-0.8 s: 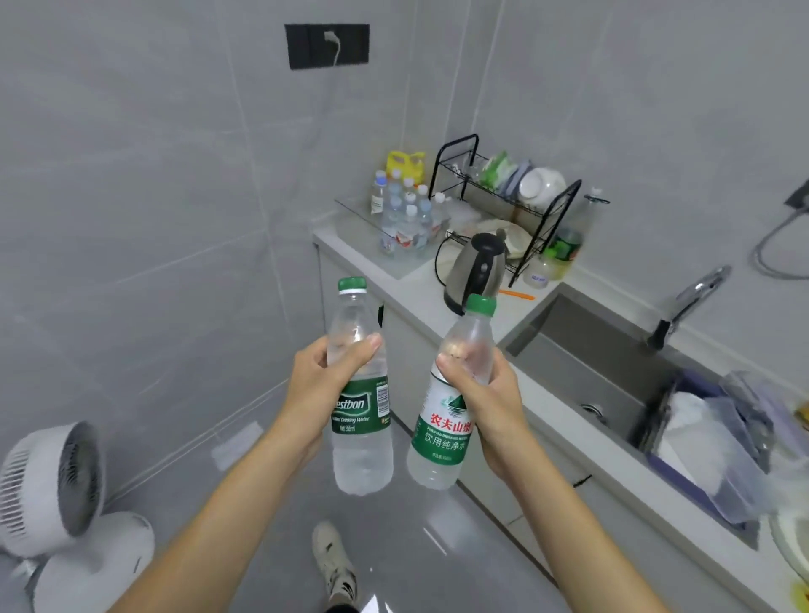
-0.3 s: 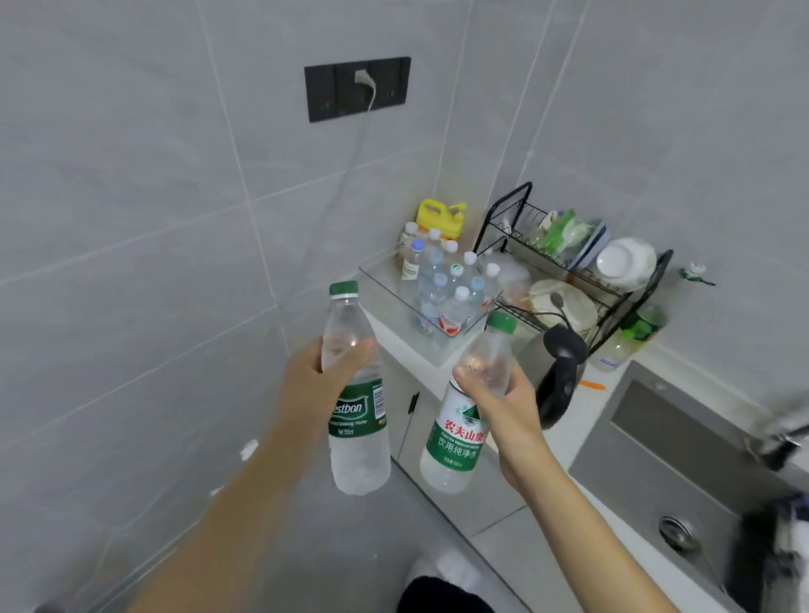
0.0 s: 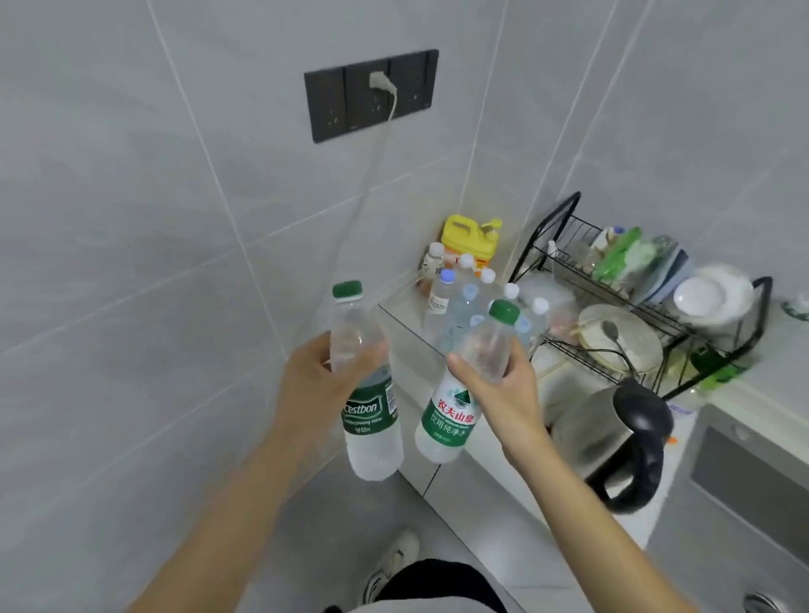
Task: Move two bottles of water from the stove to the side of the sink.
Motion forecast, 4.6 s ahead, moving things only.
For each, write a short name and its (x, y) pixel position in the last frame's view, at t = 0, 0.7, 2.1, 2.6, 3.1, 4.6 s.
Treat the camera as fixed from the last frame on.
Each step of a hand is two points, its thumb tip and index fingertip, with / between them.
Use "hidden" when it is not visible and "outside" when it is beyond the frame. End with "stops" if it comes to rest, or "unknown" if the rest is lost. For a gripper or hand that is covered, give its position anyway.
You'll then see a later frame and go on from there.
green-capped C'estbon water bottle with dark green label: (365, 386) (415, 270) (422, 303) stops
green-capped Nongfu Spring water bottle with white and green label: (464, 386) (445, 291) (441, 322) stops
left hand: (382, 351)/(372, 351) (435, 274)/(419, 265) (433, 299)/(436, 287) (437, 298)/(438, 281) (431, 305)/(438, 284) (426, 304)/(439, 290)
right hand: (450, 360)/(473, 339) (423, 281)/(458, 272) (439, 310)/(457, 306) (439, 308)/(458, 304) (439, 308)/(456, 306) (501, 296)/(512, 286)

